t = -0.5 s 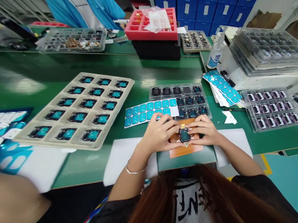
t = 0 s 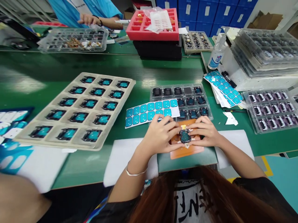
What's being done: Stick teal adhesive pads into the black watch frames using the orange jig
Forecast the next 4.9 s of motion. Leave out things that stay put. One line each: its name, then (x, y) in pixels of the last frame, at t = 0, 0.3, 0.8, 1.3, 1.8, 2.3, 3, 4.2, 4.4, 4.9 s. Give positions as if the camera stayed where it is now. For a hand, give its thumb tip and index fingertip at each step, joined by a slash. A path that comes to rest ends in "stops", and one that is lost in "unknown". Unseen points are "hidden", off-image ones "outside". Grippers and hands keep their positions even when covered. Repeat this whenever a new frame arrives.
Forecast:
black watch frame with teal pad: (185, 136) (185, 136) (191, 133) (193, 134) (192, 131) (193, 134) (205, 123) (190, 134) stops
left hand: (187, 143)/(182, 130) (186, 143)/(180, 133) (196, 148)/(195, 122) (193, 139)/(196, 125) (187, 135)/(198, 139) (190, 140)/(189, 140) (188, 137)/(195, 126) (195, 144)/(189, 130) (196, 146)/(189, 131) (196, 146)/(191, 133)
right hand: (188, 145)/(189, 135) (187, 145)/(190, 137) (192, 143)/(191, 122) (196, 141)/(186, 126) (196, 144)/(187, 123) (192, 146)/(189, 124) (214, 127)/(193, 119) (194, 132)/(185, 128) stops

